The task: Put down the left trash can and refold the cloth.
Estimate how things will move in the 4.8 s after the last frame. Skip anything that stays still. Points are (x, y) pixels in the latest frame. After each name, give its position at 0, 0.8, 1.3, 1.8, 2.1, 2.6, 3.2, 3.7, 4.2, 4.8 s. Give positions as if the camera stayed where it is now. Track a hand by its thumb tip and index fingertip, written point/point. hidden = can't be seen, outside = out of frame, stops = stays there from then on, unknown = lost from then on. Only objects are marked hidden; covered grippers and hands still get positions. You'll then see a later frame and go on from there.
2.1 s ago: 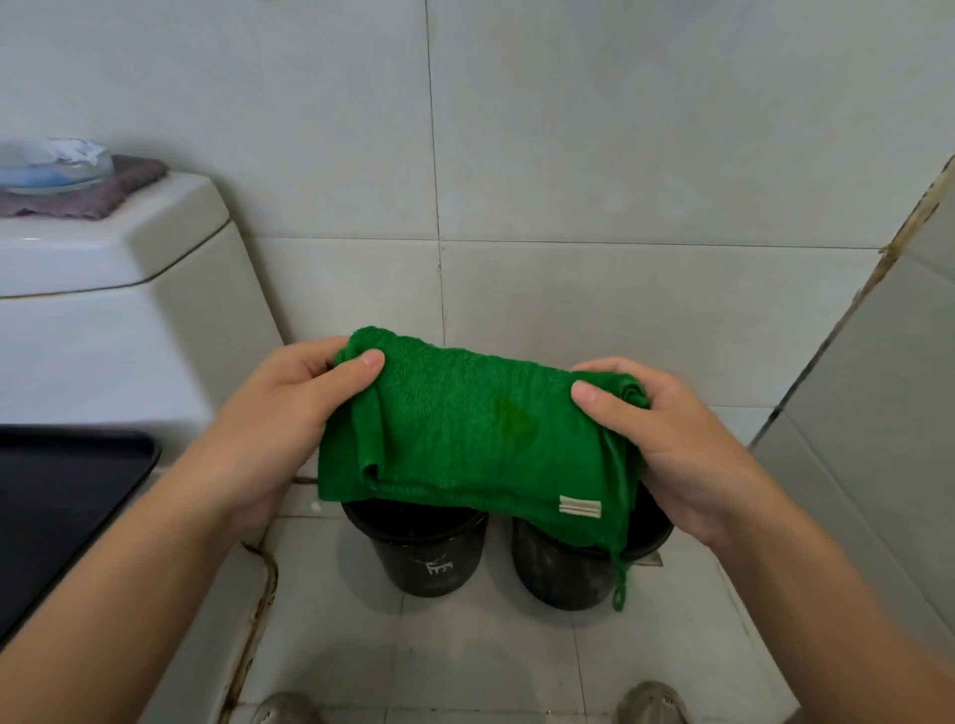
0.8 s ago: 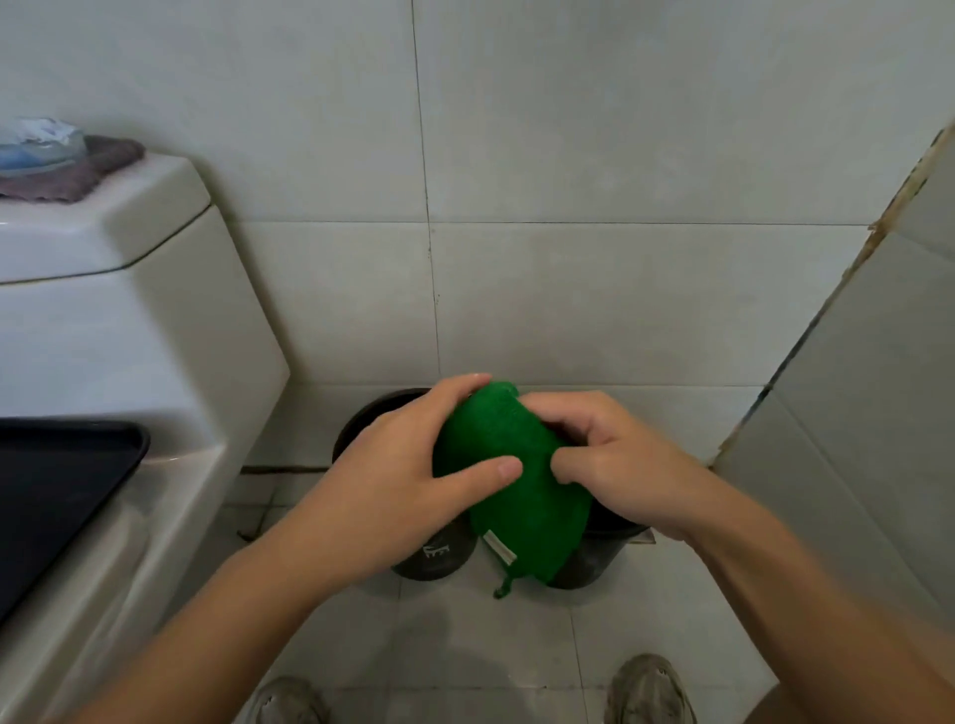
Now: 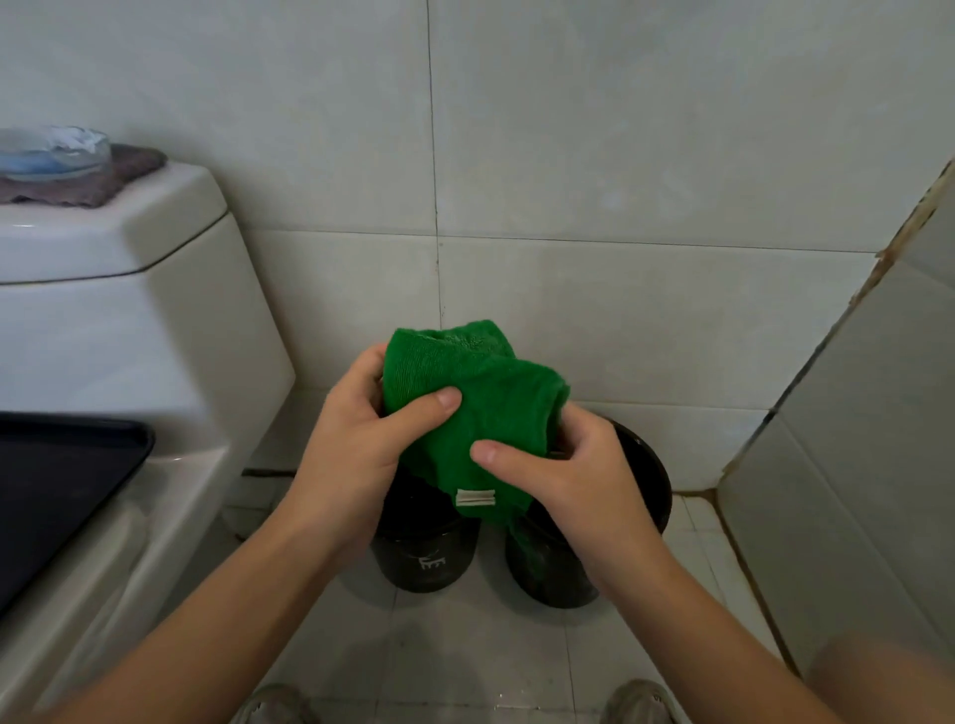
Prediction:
green cloth: (472, 415) (419, 423) (454, 438) (485, 430) (515, 459) (491, 461) (516, 435) (484, 451) (509, 444) (603, 448)
left hand: (452, 405)/(451, 356) (395, 375)/(429, 355) (436, 391)/(483, 354) (461, 412)/(484, 355) (456, 411)/(487, 394) (452, 408)/(473, 372) (450, 345)/(532, 367) (484, 442)/(484, 394) (499, 422)/(505, 386) (573, 379)/(610, 389)
right hand: (464, 451)/(479, 404) (402, 521)/(471, 505) (468, 422)/(427, 423) (502, 417)/(524, 360) (543, 415)/(547, 392) (534, 431)/(512, 373) (584, 408)/(580, 379) (562, 423)/(564, 349) (528, 438)/(514, 398) (574, 439)/(600, 372)

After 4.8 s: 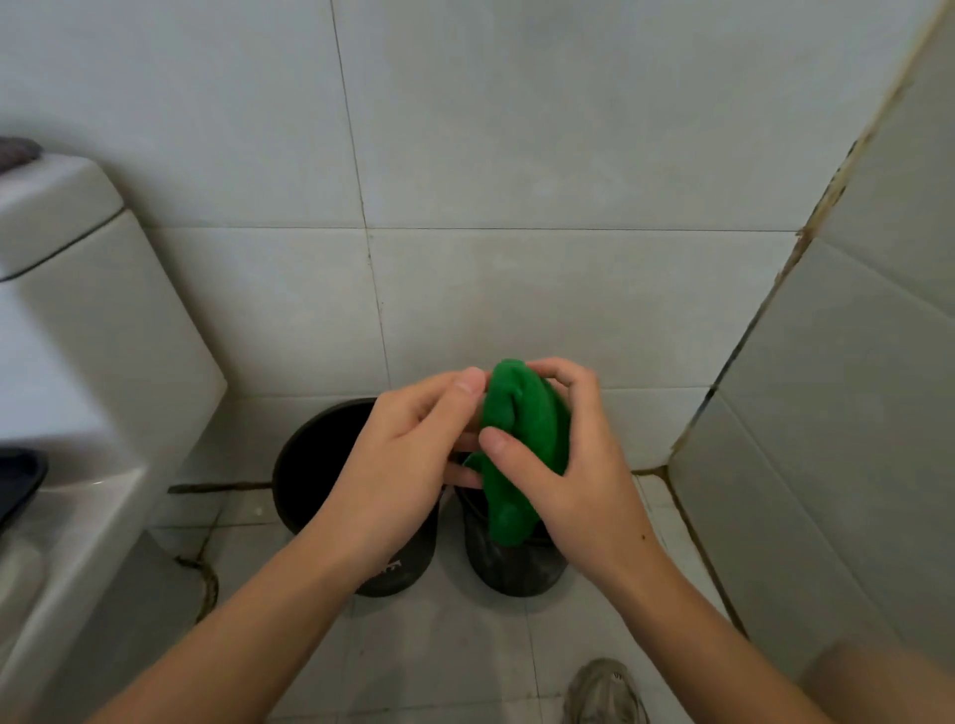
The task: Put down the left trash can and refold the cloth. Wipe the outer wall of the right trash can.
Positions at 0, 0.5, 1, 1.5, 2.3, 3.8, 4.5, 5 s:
green cloth: (519, 445) (616, 445) (740, 464) (760, 465) (859, 384) (592, 401) (579, 370) (592, 373)
black trash can with white smears: (510, 537) (510, 537) (510, 537) (581, 477) (643, 394) (456, 438) (438, 419) (434, 418)
left hand: (487, 374)/(525, 382) (566, 418)/(601, 402) (581, 560)/(565, 523) (577, 525)/(586, 508) (526, 395)/(546, 334) (443, 540)/(511, 416) (351, 496)/(409, 385) (339, 501)/(400, 386)
right hand: (485, 439)/(516, 365) (583, 414)/(576, 400) (752, 430)/(713, 412) (768, 428)/(723, 419) (870, 353)/(845, 321) (554, 404)/(572, 356) (529, 368)/(561, 325) (546, 376)/(569, 342)

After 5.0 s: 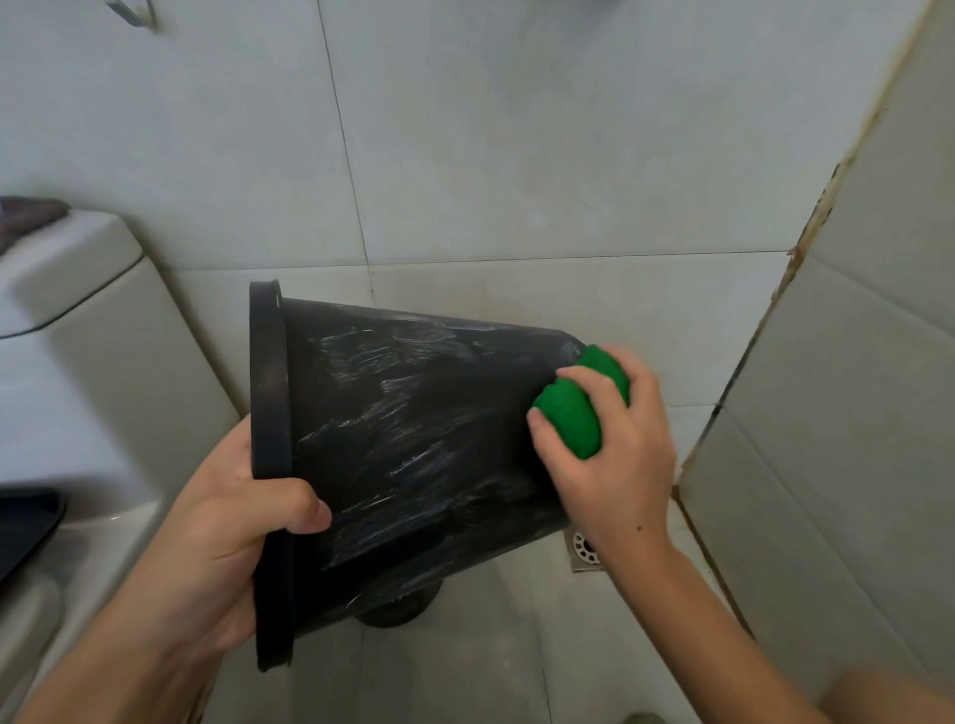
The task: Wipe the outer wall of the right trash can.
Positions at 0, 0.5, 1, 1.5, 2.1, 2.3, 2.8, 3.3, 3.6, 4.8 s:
green cloth: (579, 403) (581, 387) (540, 431) (527, 428) (487, 454) (498, 437) (477, 451) (461, 469) (436, 497) (486, 463)
black trash can with white smears: (415, 460) (416, 447) (402, 460) (398, 469) (418, 468) (424, 473) (421, 487) (409, 496) (391, 506) (367, 492)
left hand: (332, 538)/(389, 426) (336, 562)/(390, 446) (332, 598)/(392, 444) (365, 579)/(415, 441) (395, 585)/(445, 435) (411, 584)/(455, 433) (404, 599)/(454, 448) (397, 584)/(451, 469) (391, 577)/(428, 448) (379, 465)/(420, 413)
right hand: (534, 408)/(557, 373) (545, 386)/(550, 355) (500, 446)/(515, 395) (486, 438)/(511, 392) (439, 468)/(473, 417) (456, 448)/(484, 399) (430, 457)/(461, 416) (421, 490)/(438, 430) (443, 501)/(443, 399) (489, 409)/(484, 373)

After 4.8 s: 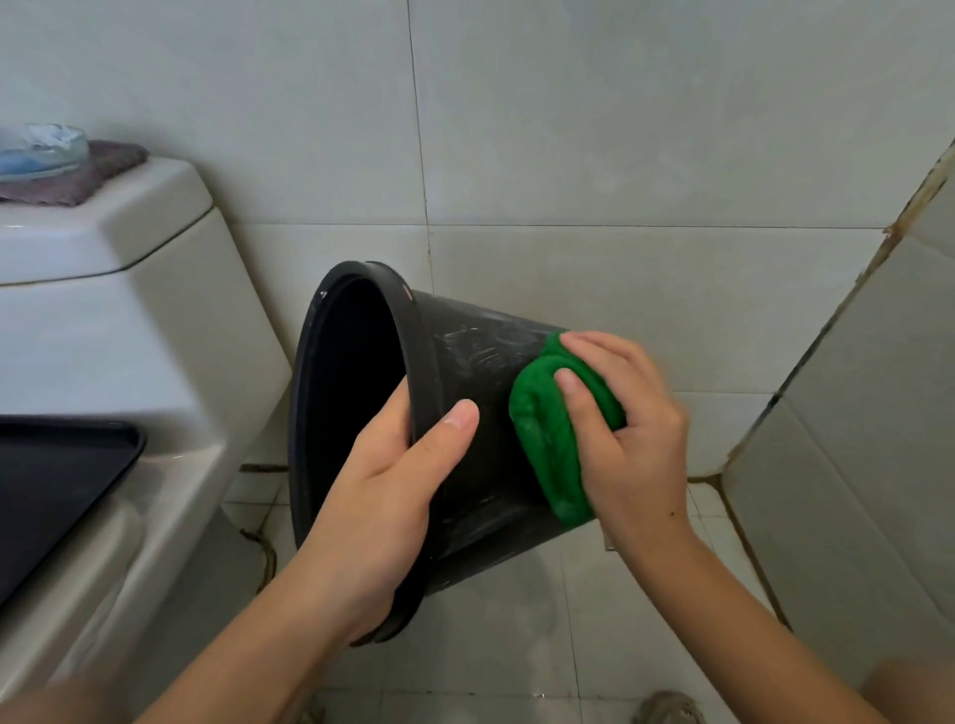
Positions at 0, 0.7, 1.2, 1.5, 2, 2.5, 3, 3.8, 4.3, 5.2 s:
green cloth: (561, 425) (521, 435) (636, 422) (598, 413) (632, 410) (643, 440) (623, 456) (586, 424) (620, 399) (623, 399)
black trash can with white smears: (448, 442) (458, 447) (454, 411) (443, 415) (453, 400) (466, 394) (451, 417) (454, 431) (452, 444) (450, 420)
left hand: (471, 413)/(510, 365) (483, 436)/(522, 381) (478, 434)/(495, 369) (478, 451)/(518, 379) (471, 464)/(487, 371) (383, 457)/(409, 408) (361, 439)/(386, 359) (457, 460)/(465, 383) (404, 450)/(436, 399) (422, 506)/(460, 429)
right hand: (570, 369)/(563, 334) (494, 430)/(501, 385) (607, 371)/(646, 361) (558, 408)/(593, 369) (597, 356)/(632, 344) (630, 373)/(650, 384) (617, 386)/(631, 399) (540, 423)/(571, 395) (587, 385)/(611, 363) (601, 359)/(605, 340)

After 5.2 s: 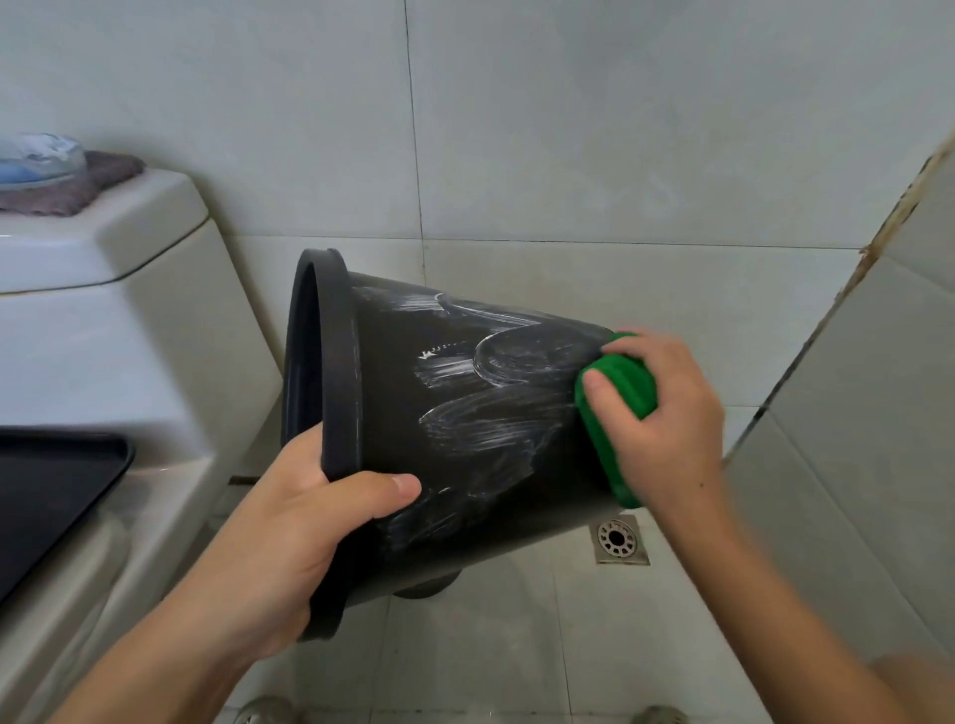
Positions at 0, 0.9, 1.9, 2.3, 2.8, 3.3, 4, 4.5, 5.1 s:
green cloth: (616, 412) (520, 470) (545, 508) (510, 493) (481, 489) (459, 516) (471, 570) (472, 566) (550, 440)
black trash can with white smears: (451, 433) (468, 434) (469, 469) (453, 478) (441, 470) (450, 466) (461, 485) (474, 474) (435, 462)
left hand: (424, 519)/(460, 442) (458, 426)/(477, 385) (429, 434)/(447, 411) (419, 425)/(457, 404) (398, 418)/(432, 389) (418, 408)/(451, 395) (399, 406)/(438, 398) (445, 415)/(471, 401) (430, 411)/(453, 377)
right hand: (595, 373)/(598, 354) (460, 502)/(489, 405) (508, 494)/(565, 441) (507, 441)/(529, 371) (416, 554)/(473, 406) (399, 548)/(423, 450) (425, 587)/(408, 538) (443, 549)/(422, 504) (522, 425)/(550, 360)

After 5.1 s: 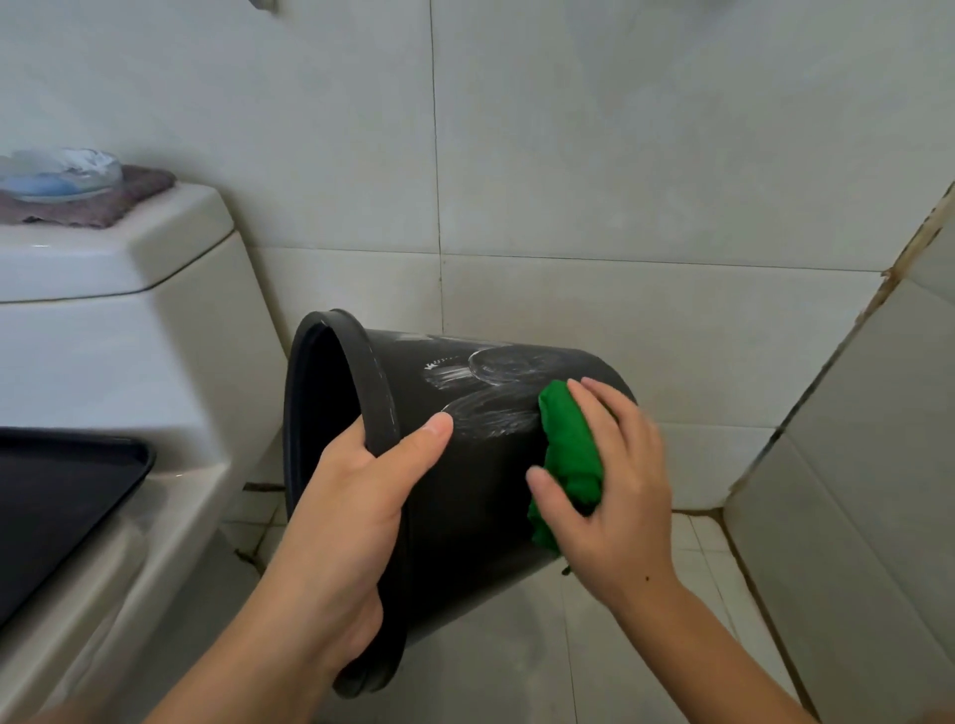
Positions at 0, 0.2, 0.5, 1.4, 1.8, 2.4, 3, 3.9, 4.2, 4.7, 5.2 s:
green cloth: (567, 460) (556, 478) (517, 501) (579, 481) (588, 490) (607, 477) (599, 506) (636, 491) (584, 476) (652, 464) (636, 485)
black trash can with white smears: (455, 481) (447, 485) (481, 461) (465, 426) (468, 441) (465, 446) (479, 487) (493, 452) (486, 451) (509, 430) (483, 420)
left hand: (452, 429)/(473, 395) (449, 442)/(471, 408) (506, 458)/(505, 432) (520, 489)/(543, 458) (527, 480)/(541, 447) (516, 510)/(543, 465) (547, 535)/(555, 476) (518, 527)/(546, 485) (543, 521)/(573, 469) (493, 490)/(547, 480) (429, 507)/(491, 440)
right hand: (540, 445)/(568, 379) (582, 431)/(559, 383) (495, 476)/(484, 427) (588, 433)/(578, 399) (598, 439)/(580, 402) (615, 422)/(595, 391) (598, 444)/(574, 427) (645, 435)/(621, 415) (589, 429)/(572, 407) (660, 402)/(658, 388) (637, 428)/(648, 423)

